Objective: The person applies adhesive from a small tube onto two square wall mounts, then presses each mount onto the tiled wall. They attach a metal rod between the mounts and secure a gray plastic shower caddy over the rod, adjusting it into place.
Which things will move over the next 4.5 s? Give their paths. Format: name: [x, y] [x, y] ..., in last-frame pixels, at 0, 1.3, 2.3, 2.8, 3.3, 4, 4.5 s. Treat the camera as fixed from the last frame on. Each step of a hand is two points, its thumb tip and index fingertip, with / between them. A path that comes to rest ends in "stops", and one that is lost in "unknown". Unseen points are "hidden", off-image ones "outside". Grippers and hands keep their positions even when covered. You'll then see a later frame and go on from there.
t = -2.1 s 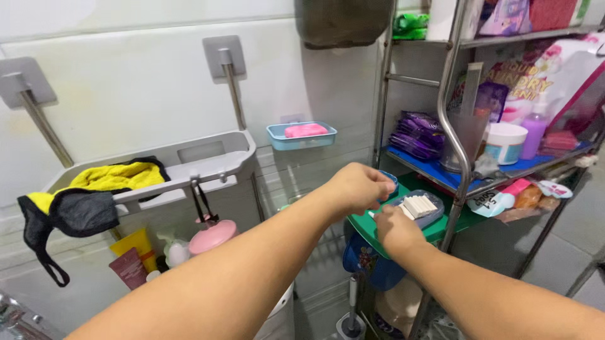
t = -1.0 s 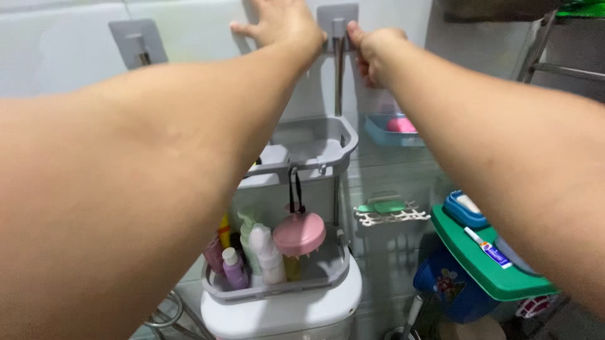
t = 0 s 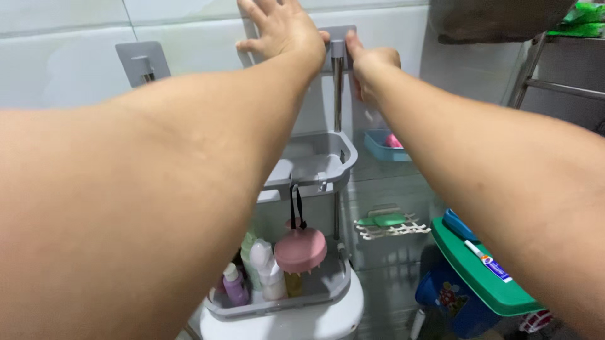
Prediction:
left hand: [320, 41]/outside [158, 61]/[122, 51] [152, 60]/[121, 45] unknown
right hand: [345, 35]/[354, 66] [334, 44]/[344, 32] [328, 49]/[340, 31] unknown

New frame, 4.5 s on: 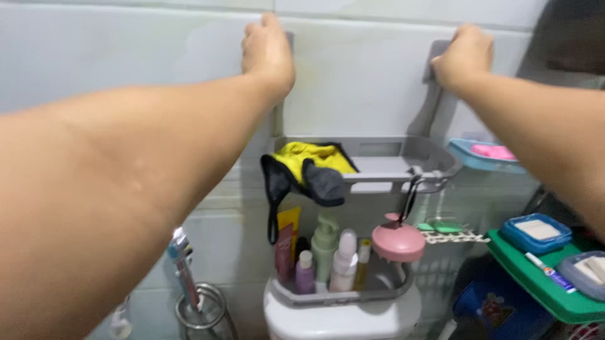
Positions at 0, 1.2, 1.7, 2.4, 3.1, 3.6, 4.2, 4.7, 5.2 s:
left hand: [278, 45]/[269, 31] [443, 51]/[411, 40] [444, 64]/[414, 29] [430, 84]/[404, 27] [436, 82]/[407, 25] [439, 66]/[410, 21] [444, 68]/[408, 29] [432, 76]/[406, 37] [429, 82]/[409, 27]
right hand: [441, 63]/[455, 54] [423, 61]/[442, 58] [456, 62]/[470, 69] [442, 83]/[470, 69] [442, 76]/[474, 67] [451, 62]/[477, 67] [445, 54]/[467, 62] [448, 60]/[466, 65] [442, 80]/[466, 63]

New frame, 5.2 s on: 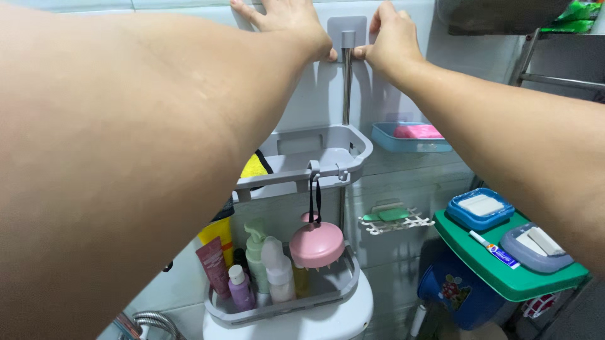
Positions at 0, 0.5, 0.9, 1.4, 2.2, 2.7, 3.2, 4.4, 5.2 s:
yellow and dark gray cloth: [253, 168] [253, 168] [253, 168] [253, 168] [253, 168] [142, 199] [261, 168] [216, 168] [212, 167]
left hand: [331, 59]/outside [335, 63]/outside [335, 68]/outside [239, 19]/[219, 6] [171, 53]/[110, 39] [173, 127]/[154, 129] [183, 145]/[191, 154] [154, 139]/[164, 154] [162, 138]/[167, 151]
right hand: [357, 54]/[379, 30] [354, 61]/[371, 41] [347, 55]/[363, 54] [337, 50]/[358, 47] [333, 43]/[365, 39] [149, 167]/[177, 161] [280, 154]/[278, 152] [224, 164]/[227, 156] [207, 155]/[215, 154]

